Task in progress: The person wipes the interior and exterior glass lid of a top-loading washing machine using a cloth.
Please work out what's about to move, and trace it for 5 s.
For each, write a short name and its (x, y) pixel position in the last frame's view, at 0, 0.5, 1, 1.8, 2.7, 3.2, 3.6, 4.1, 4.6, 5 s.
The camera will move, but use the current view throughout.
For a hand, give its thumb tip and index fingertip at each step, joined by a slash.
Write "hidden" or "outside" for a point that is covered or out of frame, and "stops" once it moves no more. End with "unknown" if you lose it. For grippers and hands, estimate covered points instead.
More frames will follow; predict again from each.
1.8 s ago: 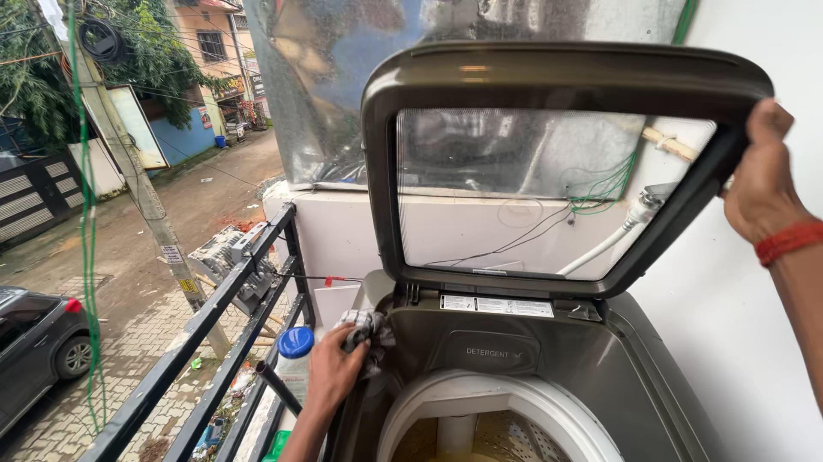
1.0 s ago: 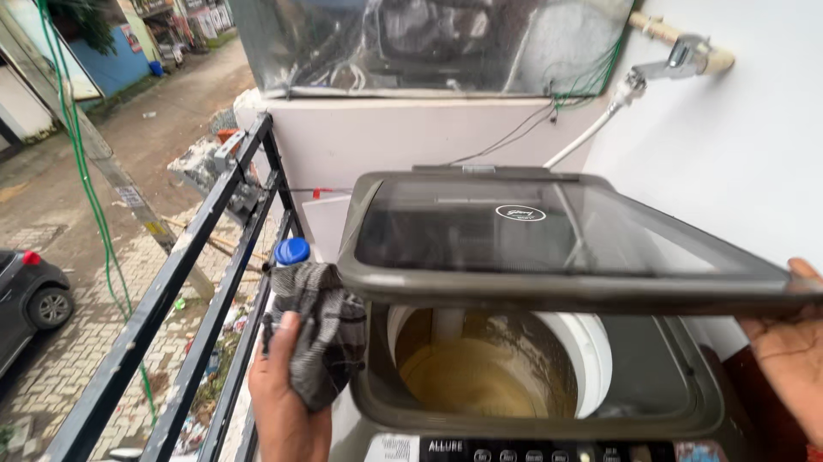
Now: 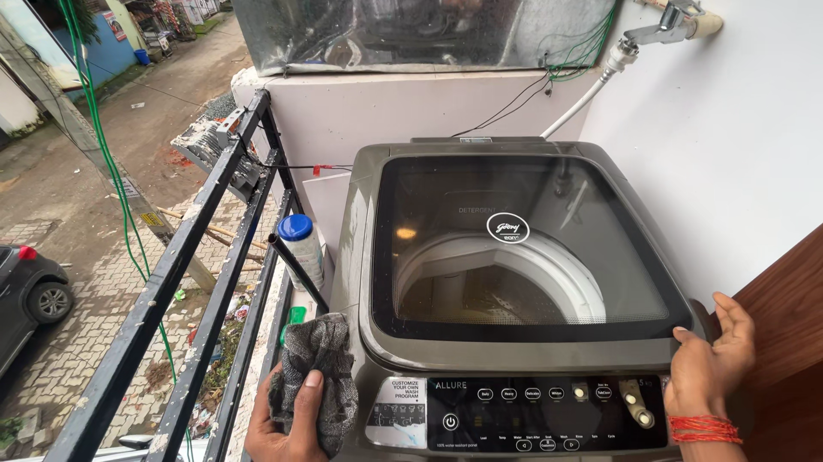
grey checked cloth: (319, 372) (365, 369) (631, 326) (626, 285) (379, 293) (473, 307) (627, 265) (386, 285) (404, 263) (412, 236)
left hand: (314, 377)/(301, 357) (365, 370)/(352, 350) (609, 339)/(595, 302) (458, 320)/(413, 286) (362, 307)/(341, 282) (383, 314)/(355, 287) (380, 314)/(357, 292) (355, 328)/(345, 294) (440, 292)/(405, 248) (445, 267)/(417, 227)
right hand: (681, 337)/(713, 296) (650, 343)/(671, 308) (621, 338)/(612, 276) (634, 310)/(617, 280) (373, 331)/(364, 298) (480, 343)/(472, 302) (608, 290)/(621, 257) (386, 312)/(389, 267) (507, 286)/(511, 243) (547, 269)/(549, 233)

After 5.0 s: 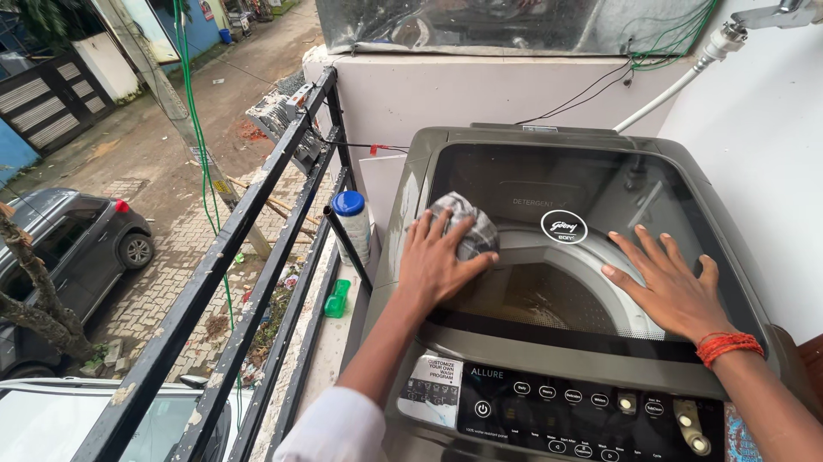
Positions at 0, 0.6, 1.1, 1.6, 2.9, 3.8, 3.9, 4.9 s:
grey checked cloth: (465, 227) (484, 196) (504, 242) (486, 156) (656, 294) (602, 301) (679, 299) (715, 226)
left hand: (496, 263)/(471, 219) (511, 226)/(488, 186) (519, 278)/(501, 235) (505, 175)/(483, 148) (591, 299)/(594, 255) (498, 221)/(480, 202) (498, 224)/(480, 208) (446, 226)/(415, 194)
right hand: (607, 278)/(614, 240) (654, 263)/(660, 231) (657, 249)/(661, 216) (653, 250)/(656, 213) (653, 300)/(651, 241) (606, 305)/(585, 270) (679, 299)/(664, 256) (688, 244)/(708, 216)

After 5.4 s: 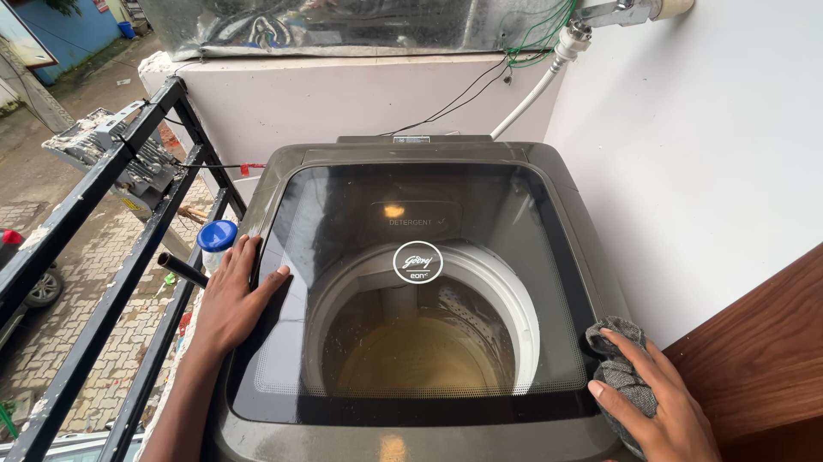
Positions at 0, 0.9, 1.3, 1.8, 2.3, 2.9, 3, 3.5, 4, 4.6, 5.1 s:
grey checked cloth: (620, 372) (542, 193) (565, 244) (533, 175) (551, 191) (454, 146) (424, 152) (326, 149) (265, 176) (236, 267) (276, 363)
left hand: (284, 274)/(252, 238) (297, 253)/(258, 221) (297, 244)/(261, 213) (299, 216)/(266, 192) (302, 214)/(272, 190) (302, 215)/(269, 190) (302, 215)/(268, 189) (295, 207)/(258, 188) (204, 192)/(168, 180) (191, 280)/(215, 253) (269, 418)/(270, 367)
right hand: (589, 376)/(607, 331) (520, 202)/(545, 177) (537, 257)/(564, 224) (512, 179)/(536, 169) (534, 192)/(554, 175) (436, 155)/(457, 143) (405, 155)/(426, 143) (303, 164)/(324, 145) (249, 202)/(260, 185) (205, 337)/(217, 303) (263, 438)/(271, 417)

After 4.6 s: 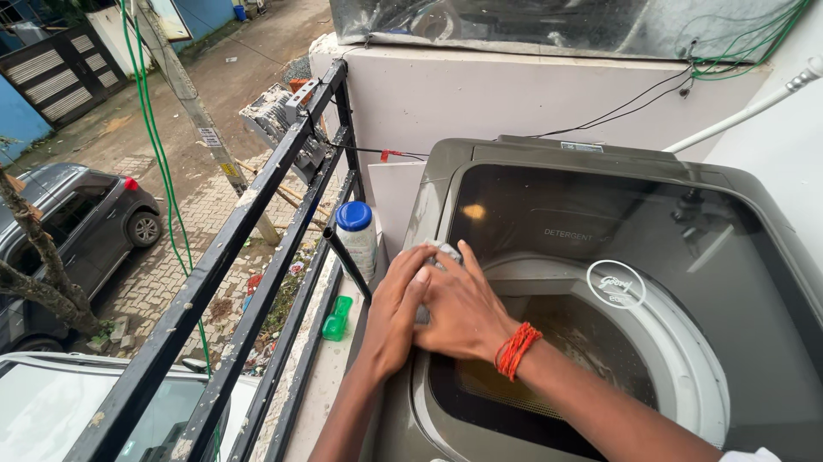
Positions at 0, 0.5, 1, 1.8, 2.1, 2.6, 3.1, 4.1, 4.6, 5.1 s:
grey checked cloth: (437, 263) (465, 371) (512, 409) outside outside (655, 435) (489, 378) (661, 404) (618, 394) (817, 431)
left hand: (424, 273)/(429, 247) (482, 434)/(470, 376) (606, 439)/(612, 412) (410, 381)/(443, 359) (439, 355)/(460, 345) (432, 323)/(427, 308) (432, 320)/(407, 296) (446, 324)/(415, 294) (670, 447)/(627, 362) outside
right hand: (406, 329)/(410, 295) (459, 450)/(456, 426) (592, 446)/(601, 414) outside/(569, 453) outside outside/(633, 443) (492, 396)/(453, 380) (645, 432)/(632, 372) (677, 388)/(686, 332) outside

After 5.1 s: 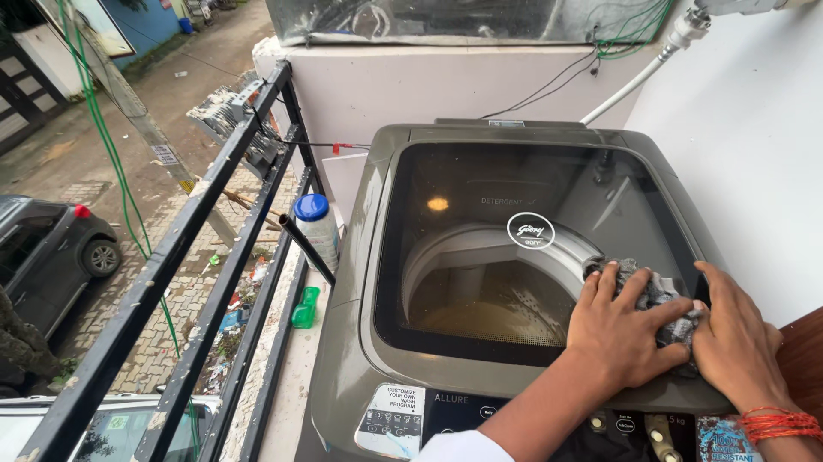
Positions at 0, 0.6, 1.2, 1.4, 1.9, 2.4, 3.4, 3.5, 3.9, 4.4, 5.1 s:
grey checked cloth: (656, 303) (399, 281) (451, 265) (421, 213) (428, 141) (547, 149) (633, 293) (619, 304) (594, 256) (608, 303) (440, 303)
left hand: (683, 353)/(684, 300) (416, 301)/(393, 259) (477, 295)/(454, 248) (442, 237)/(424, 198) (445, 154)/(430, 123) (565, 172)/(556, 138) (633, 328)/(641, 277) (565, 311)/(574, 263) (451, 243)/(424, 200) (419, 225)/(388, 195) (401, 211)/(383, 198)
right hand: (697, 307)/(705, 268) (666, 292)/(677, 272) (652, 293)/(669, 271) (651, 296)/(672, 276) (652, 304)/(675, 280) (655, 292)/(670, 276) (632, 301)/(646, 252) (618, 306)/(630, 258) (553, 274)/(569, 235) (589, 320)/(596, 271) (413, 349)/(412, 287)

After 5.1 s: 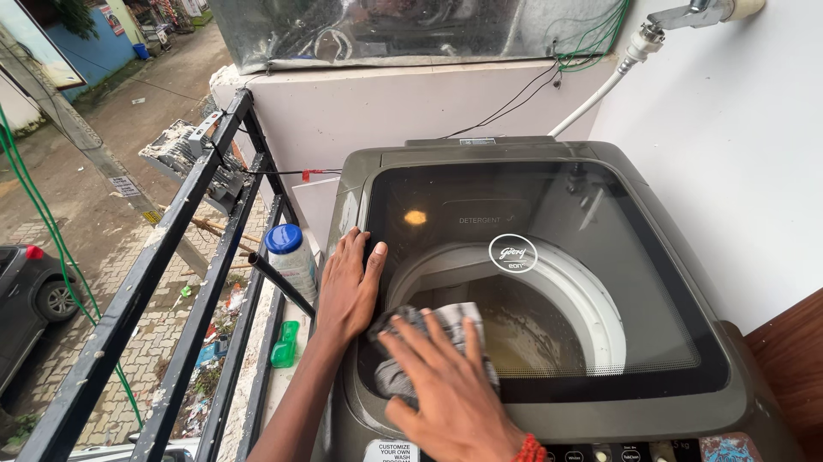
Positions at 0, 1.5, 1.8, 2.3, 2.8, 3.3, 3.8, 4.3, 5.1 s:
grey checked cloth: (431, 346) (545, 263) (580, 188) (441, 166) (393, 216) (382, 305) (405, 375) (504, 397) (662, 401)
left hand: (382, 249)/(362, 233) (365, 221)/(353, 206) (362, 217)/(353, 204) (359, 214)/(352, 204) (349, 210)/(343, 201) (339, 214)/(355, 209) (350, 220)/(354, 216) (377, 235)/(356, 220) (357, 224)/(359, 218)
right hand: (406, 402)/(399, 330) (540, 288)/(540, 229) (564, 202)/(581, 174) (426, 184)/(437, 152) (378, 243)/(373, 202) (370, 354)/(352, 298) (433, 419)/(383, 395) (543, 438)/(487, 399) (695, 439)/(646, 394)

